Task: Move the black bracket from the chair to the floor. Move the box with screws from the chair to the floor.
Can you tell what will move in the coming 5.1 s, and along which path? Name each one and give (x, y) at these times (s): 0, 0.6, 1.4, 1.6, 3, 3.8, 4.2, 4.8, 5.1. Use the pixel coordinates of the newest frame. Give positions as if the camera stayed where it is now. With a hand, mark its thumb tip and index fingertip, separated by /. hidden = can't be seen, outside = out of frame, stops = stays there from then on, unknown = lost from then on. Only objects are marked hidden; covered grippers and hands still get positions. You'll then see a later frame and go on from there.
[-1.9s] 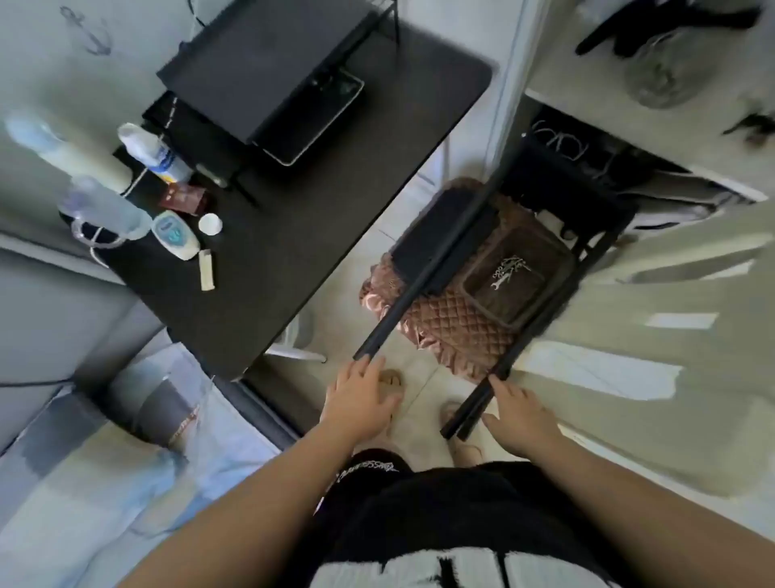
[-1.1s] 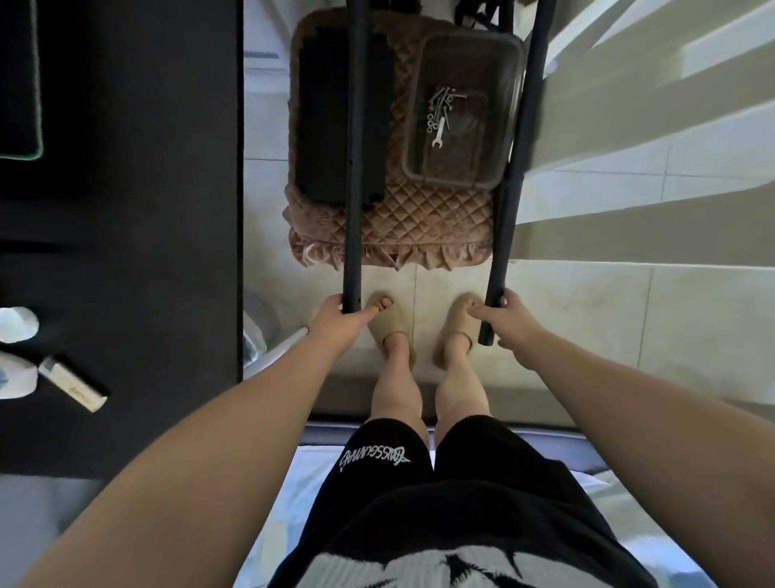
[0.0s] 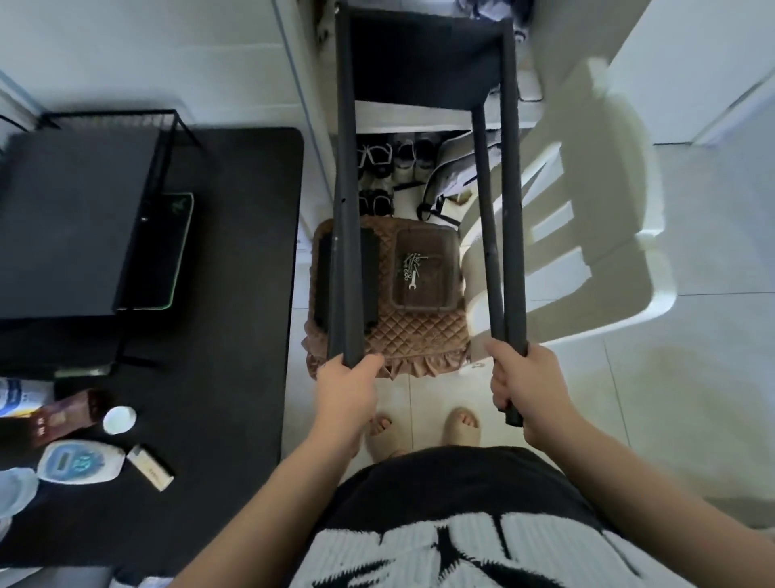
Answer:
black four-pole bracket: (426, 133) outside outside outside (666, 382) (679, 377) stops
left hand: (376, 359)/(365, 376) (505, 224)/(474, 263) outside outside outside outside outside outside outside
right hand: (487, 345)/(504, 360) (748, 255)/(740, 294) outside outside outside outside outside outside outside

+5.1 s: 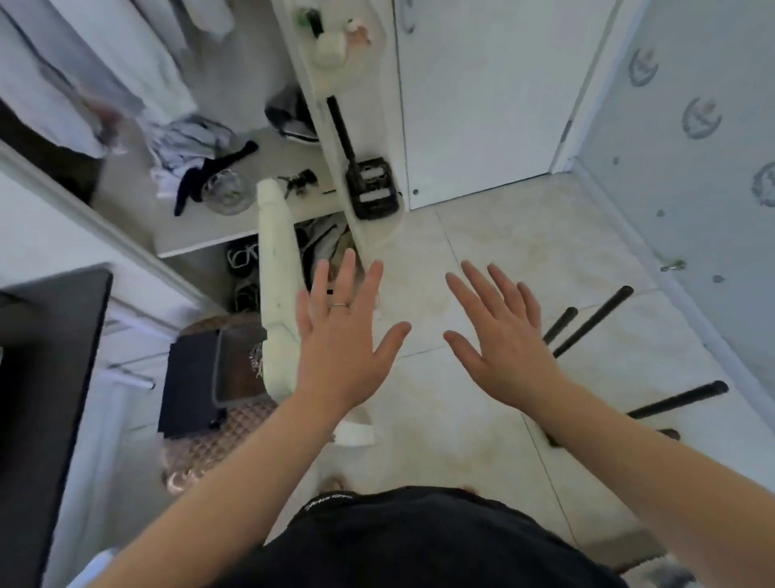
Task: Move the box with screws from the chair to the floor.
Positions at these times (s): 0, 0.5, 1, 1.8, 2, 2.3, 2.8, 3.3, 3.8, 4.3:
translucent plastic box with screws: (242, 361) (242, 361) (242, 361) (241, 355) (231, 357) (211, 367) (124, 310) (76, 224) (344, 258) (617, 452)
left hand: (403, 321)/(373, 262) (121, 356)/(105, 316) (157, 410)/(157, 390) (219, 390)/(220, 400) (210, 389)/(213, 398) (187, 393)/(190, 398) (95, 356)/(94, 358) (32, 275)/(35, 280) (270, 289)/(268, 286) (529, 417)/(526, 410)
right hand: (447, 330)/(451, 276) (146, 367)/(148, 314) (169, 401)/(186, 369) (254, 382)/(270, 382) (250, 378)/(250, 377) (230, 377)/(230, 379) (146, 333)/(154, 336) (92, 272)/(111, 276) (367, 340)/(383, 352) (743, 509)/outside

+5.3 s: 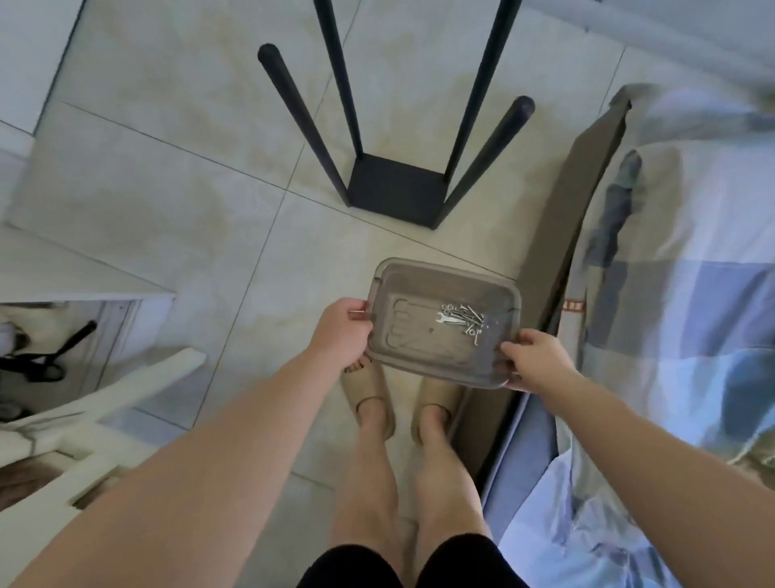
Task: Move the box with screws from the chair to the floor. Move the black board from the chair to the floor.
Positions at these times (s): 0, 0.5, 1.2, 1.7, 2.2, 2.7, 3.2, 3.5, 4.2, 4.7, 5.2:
translucent plastic box with screws: (443, 324) (426, 286) (433, 276) stops
left hand: (365, 326)/(371, 310) (381, 292)/(383, 285) (399, 318)/(383, 307) (390, 384)/(357, 305) unknown
right hand: (504, 353)/(506, 353) (459, 300)/(456, 298) (464, 314)/(470, 294) (500, 392)/(474, 308) unknown

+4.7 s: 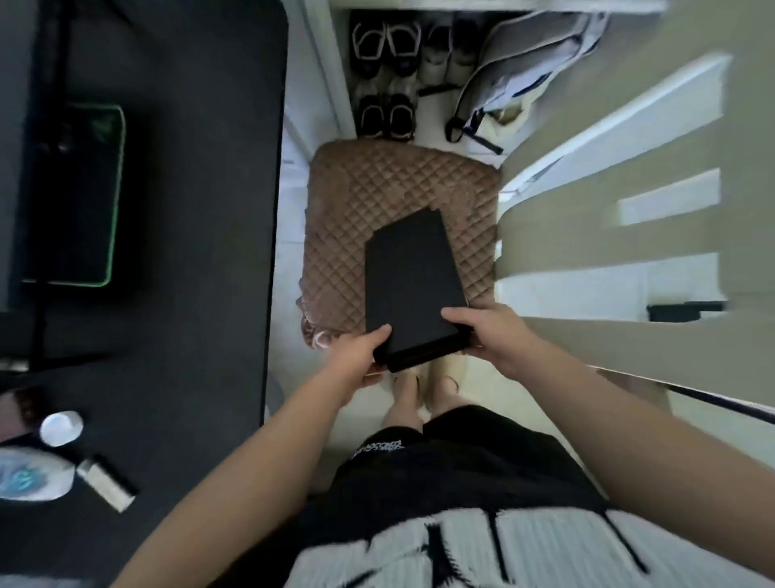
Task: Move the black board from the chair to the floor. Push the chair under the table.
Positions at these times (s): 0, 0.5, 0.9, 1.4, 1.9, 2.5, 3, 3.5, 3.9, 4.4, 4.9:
stack of black notched boards: (414, 289) (577, 43) hidden outside outside (626, 324) (617, 306) (661, 315) stops
left hand: (390, 325)/(383, 335) (525, 165)/(509, 148) unknown
right hand: (441, 314)/(446, 313) (663, 216)/(705, 157) outside outside outside (640, 339)/(636, 335) (627, 330)/(626, 324) (661, 342)/(666, 328) (772, 367)/outside outside outside

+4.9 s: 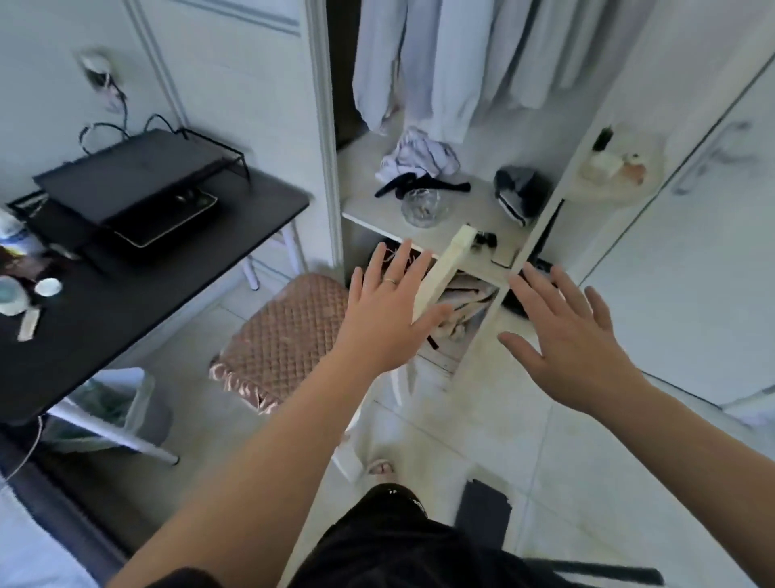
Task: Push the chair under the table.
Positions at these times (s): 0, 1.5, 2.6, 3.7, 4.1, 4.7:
white chair with brown cushion: (339, 339) (371, 356) (332, 339) (268, 298) (268, 293) (270, 269)
left hand: (447, 302)/(426, 249) (376, 343)/(367, 365) (342, 334)/(349, 352) (245, 283)/(247, 304) (238, 281)/(243, 303) (243, 264)/(237, 291)
right hand: (507, 329)/(513, 271) (383, 316)/(383, 315) (359, 315)/(364, 318) (267, 273)/(282, 280) (258, 268)/(274, 276) (262, 249)/(275, 253)

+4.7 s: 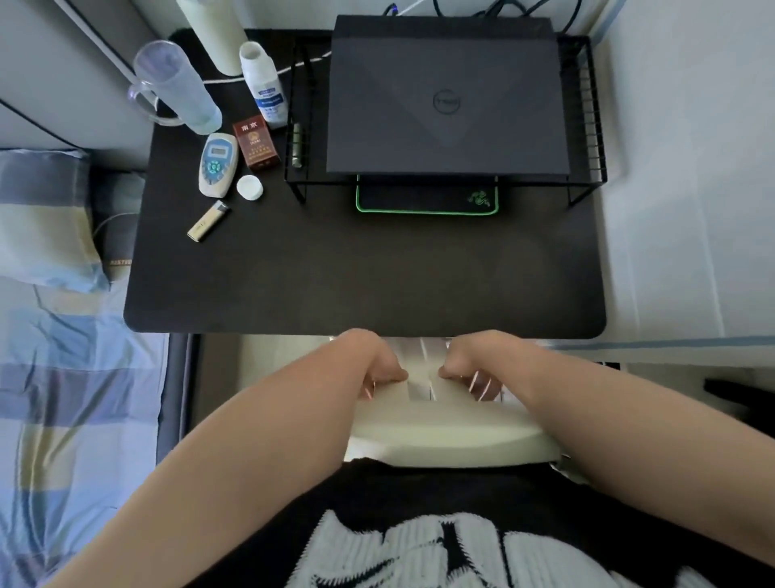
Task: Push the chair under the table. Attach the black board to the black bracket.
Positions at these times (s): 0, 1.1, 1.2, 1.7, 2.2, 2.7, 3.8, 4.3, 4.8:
white chair with brown cushion: (430, 400) (395, 394) (395, 394) (395, 394) (395, 394) hidden hidden hidden hidden
left hand: (406, 375)/(374, 384) (481, 339)/(489, 263) (469, 344)/(487, 267) (494, 564)/(573, 496) outside outside outside outside outside
right hand: (449, 372)/(458, 386) (547, 352)/(613, 293) (544, 363)/(623, 315) outside outside outside outside outside outside

